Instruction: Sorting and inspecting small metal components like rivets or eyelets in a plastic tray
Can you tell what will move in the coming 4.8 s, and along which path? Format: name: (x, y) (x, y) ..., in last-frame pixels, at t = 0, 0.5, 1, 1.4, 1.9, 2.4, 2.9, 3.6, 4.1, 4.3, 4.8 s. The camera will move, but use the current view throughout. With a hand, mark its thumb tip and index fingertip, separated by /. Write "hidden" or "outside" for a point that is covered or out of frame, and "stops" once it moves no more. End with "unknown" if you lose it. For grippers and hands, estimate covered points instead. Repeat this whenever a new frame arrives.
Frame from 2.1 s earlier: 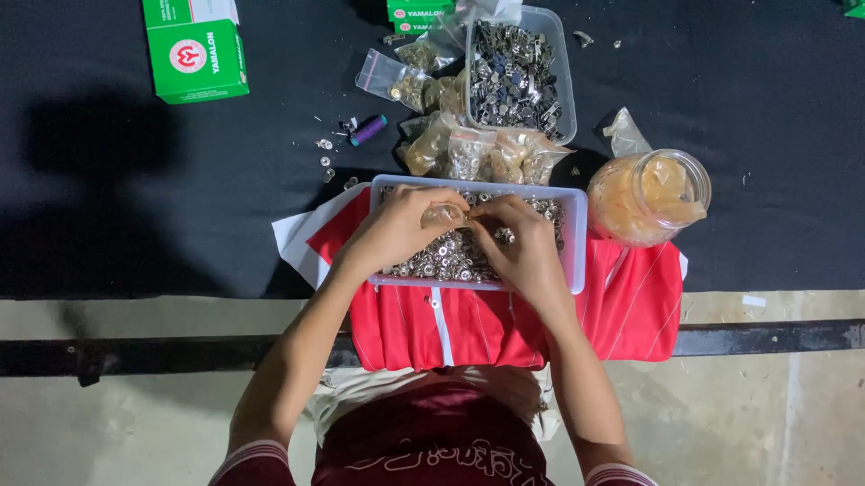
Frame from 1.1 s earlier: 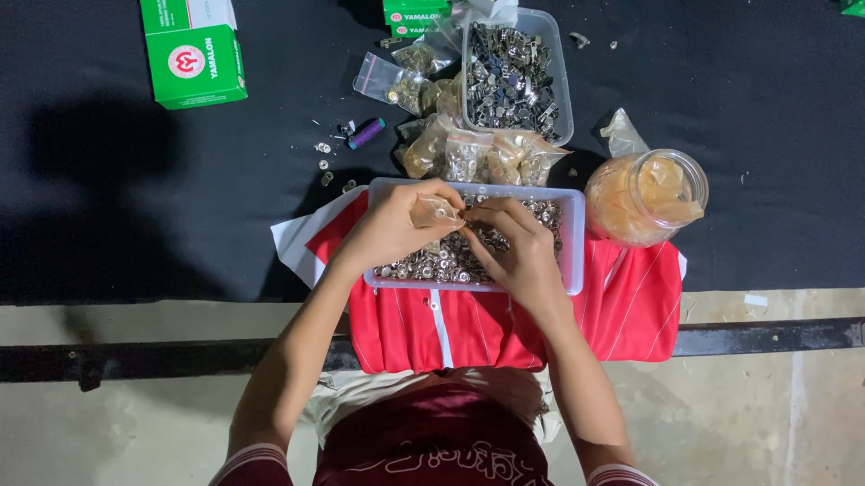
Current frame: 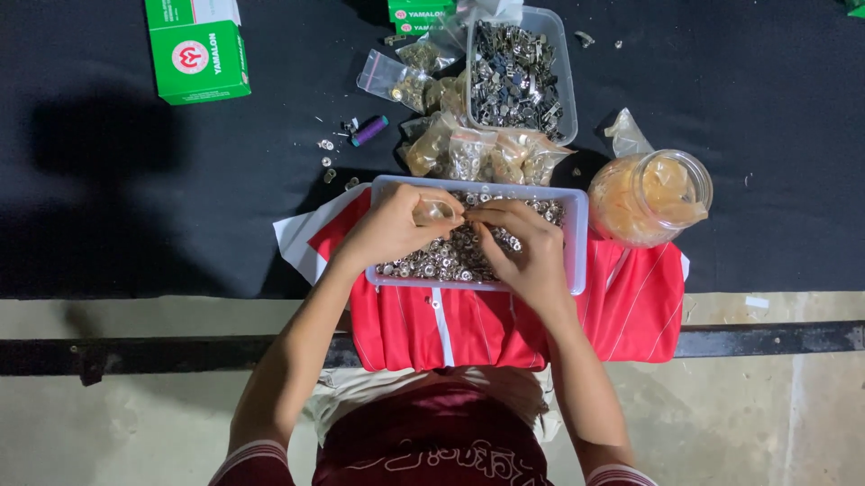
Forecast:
small clear plastic zip bag: (434, 212) (438, 216) (441, 228) (433, 198) (442, 218) (438, 216) (439, 209) (442, 227) (441, 221) (441, 225) (436, 218)
left hand: (453, 232)/(460, 228) (461, 230)/(468, 211) (449, 245)/(471, 209) (460, 198)/(441, 206) (460, 237)/(461, 232) (455, 223)/(461, 221) (451, 213)/(461, 205) (449, 237)/(462, 224) (450, 237)/(462, 229) (451, 236)/(463, 228) (456, 226)/(465, 220)
right hand: (475, 225)/(466, 219) (485, 223)/(478, 220) (464, 236)/(455, 233) (454, 244)/(457, 227) (469, 230)/(465, 224) (475, 226)/(471, 219) (487, 225)/(479, 202) (479, 238)/(463, 221) (471, 244)/(463, 222) (467, 236)/(462, 216) (479, 229)/(470, 209)

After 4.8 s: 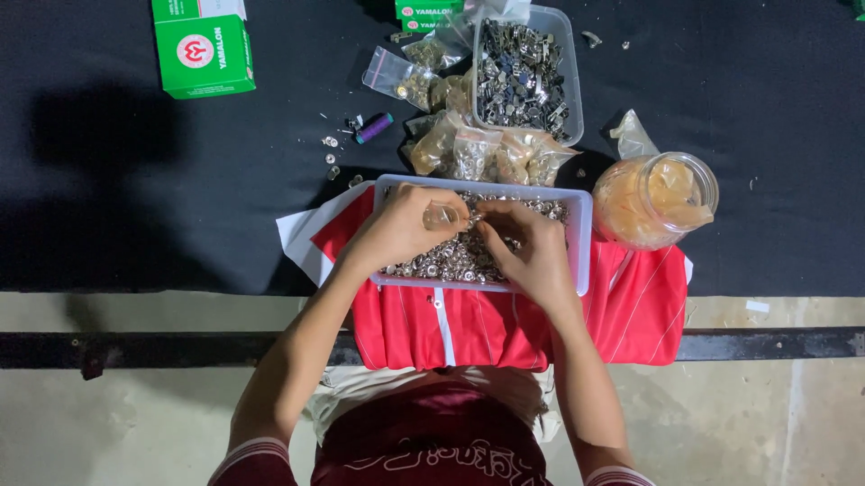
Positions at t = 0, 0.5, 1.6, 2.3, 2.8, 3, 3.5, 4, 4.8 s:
left hand: (461, 225)/(470, 219) (459, 222)/(470, 212) (465, 216)/(472, 213) (457, 245)/(473, 215) (461, 203)/(455, 203) (458, 210)/(456, 211) (456, 217)/(459, 208) (458, 225)/(464, 216) (465, 226)/(476, 211)
right hand: (484, 228)/(475, 207) (481, 228)/(479, 208) (480, 225)/(486, 218) (467, 233)/(461, 222) (464, 249)/(469, 218) (470, 239)/(468, 229) (503, 214)/(498, 205) (476, 226)/(477, 207) (477, 223)/(472, 216)

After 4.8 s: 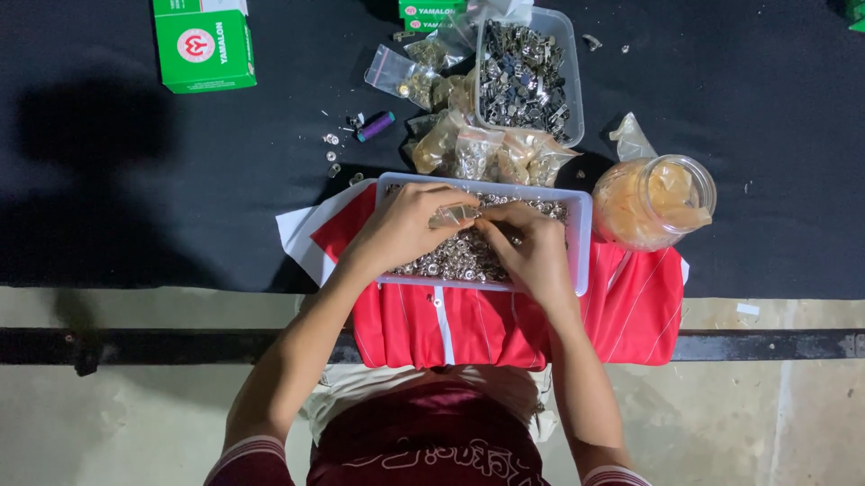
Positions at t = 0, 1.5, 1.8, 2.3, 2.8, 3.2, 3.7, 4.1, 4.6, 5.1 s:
small clear plastic zip bag: (453, 216) (446, 220) (446, 218) (448, 217) (452, 217) (450, 212) (443, 208) (442, 200) (447, 221) (442, 210)
left hand: (467, 226)/(478, 211) (464, 225)/(473, 220) (466, 226)/(474, 220) (475, 240)/(472, 216) (476, 229)/(462, 219) (476, 227)/(460, 223) (478, 217)/(471, 213) (468, 202)/(451, 211) (472, 251)/(469, 216) (456, 220)/(470, 209)
right hand: (479, 223)/(474, 216) (482, 224)/(482, 210) (488, 218)/(476, 201) (489, 221)/(486, 211) (483, 224)/(470, 216) (467, 244)/(468, 218) (477, 230)/(472, 216) (463, 254)/(466, 220) (469, 234)/(469, 215) (474, 234)/(471, 209)

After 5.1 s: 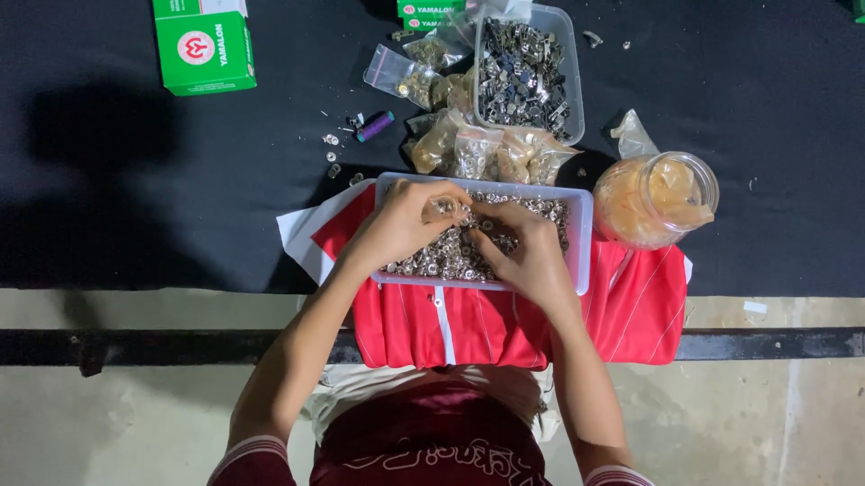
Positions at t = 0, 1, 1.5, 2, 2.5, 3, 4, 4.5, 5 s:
small clear plastic zip bag: (442, 209) (445, 208) (444, 205) (449, 214) (446, 213) (444, 211) (435, 195) (406, 190) (390, 181)
left hand: (456, 219)/(470, 207) (457, 216)/(476, 199) (456, 211)/(474, 192) (456, 223)/(459, 212) (467, 227)/(470, 217) (463, 226)/(473, 210) (455, 192)/(458, 189) (421, 156)/(426, 166) (400, 141)/(408, 162)
right hand: (474, 232)/(471, 208) (467, 248)/(468, 225) (483, 225)/(475, 207) (469, 239)/(476, 213) (463, 251)/(469, 219) (468, 247)/(471, 212) (448, 275)/(458, 210) (460, 238)/(457, 216) (393, 278)/(385, 264)

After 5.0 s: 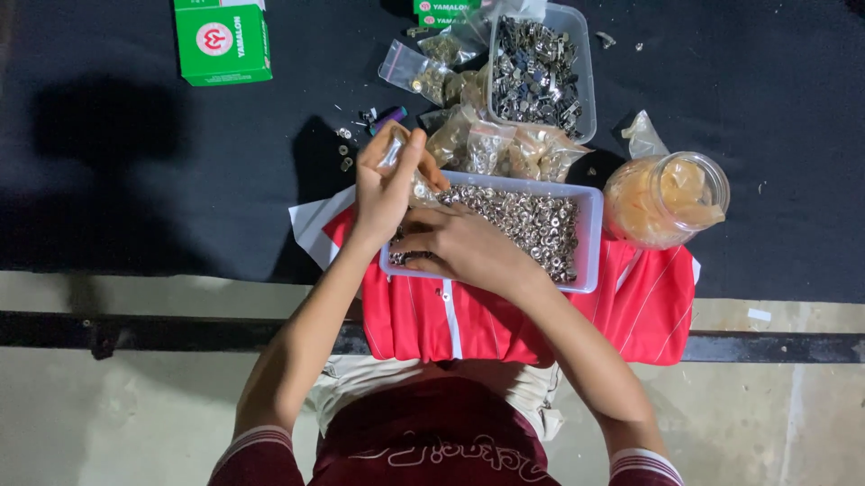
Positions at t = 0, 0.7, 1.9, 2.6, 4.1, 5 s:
small clear plastic zip bag: (406, 171) (415, 173) (440, 188) (446, 194) (459, 205) (462, 212)
left hand: (417, 132)/(423, 154) (435, 139)/(434, 155) (476, 194)/(477, 192) (478, 200)/(483, 196) (478, 210)/(479, 207) (468, 215)/(478, 210)
right hand: (405, 269)/(396, 255) (447, 238)/(446, 232) (486, 204)/(481, 194) (485, 205)/(490, 188) (488, 232)/(486, 213) (492, 221)/(485, 205)

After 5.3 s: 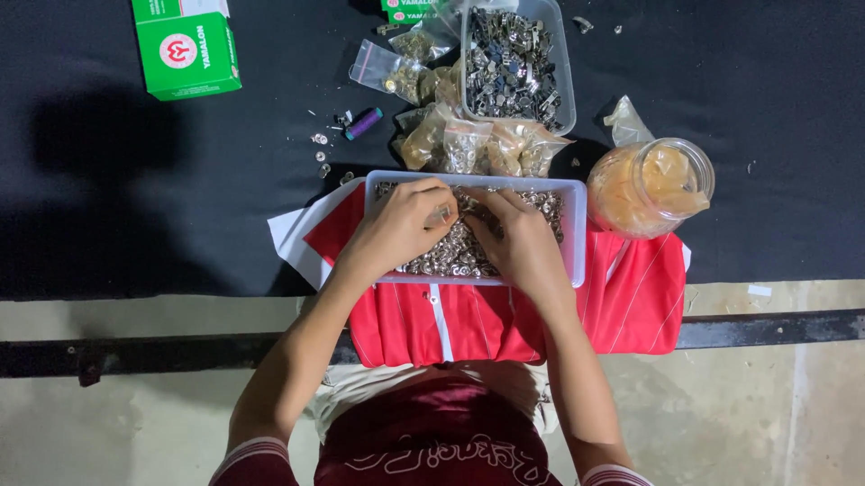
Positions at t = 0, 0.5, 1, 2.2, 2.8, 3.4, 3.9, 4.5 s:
small clear plastic zip bag: (438, 215) (441, 214) (437, 210) (452, 222) (453, 220) (446, 221) (433, 187) (447, 200)
left hand: (449, 222)/(452, 218) (453, 216)/(464, 208) (457, 218)/(466, 209) (457, 234)/(462, 219) (455, 230)/(468, 210) (458, 235)/(468, 206) (440, 193)/(442, 187) (457, 214)/(453, 206)
right hand: (470, 222)/(464, 194) (470, 219)/(465, 205) (470, 217)/(467, 215) (470, 226)/(465, 224) (474, 224)/(473, 223) (461, 232)/(457, 222) (484, 206)/(487, 191) (477, 214)/(473, 206)

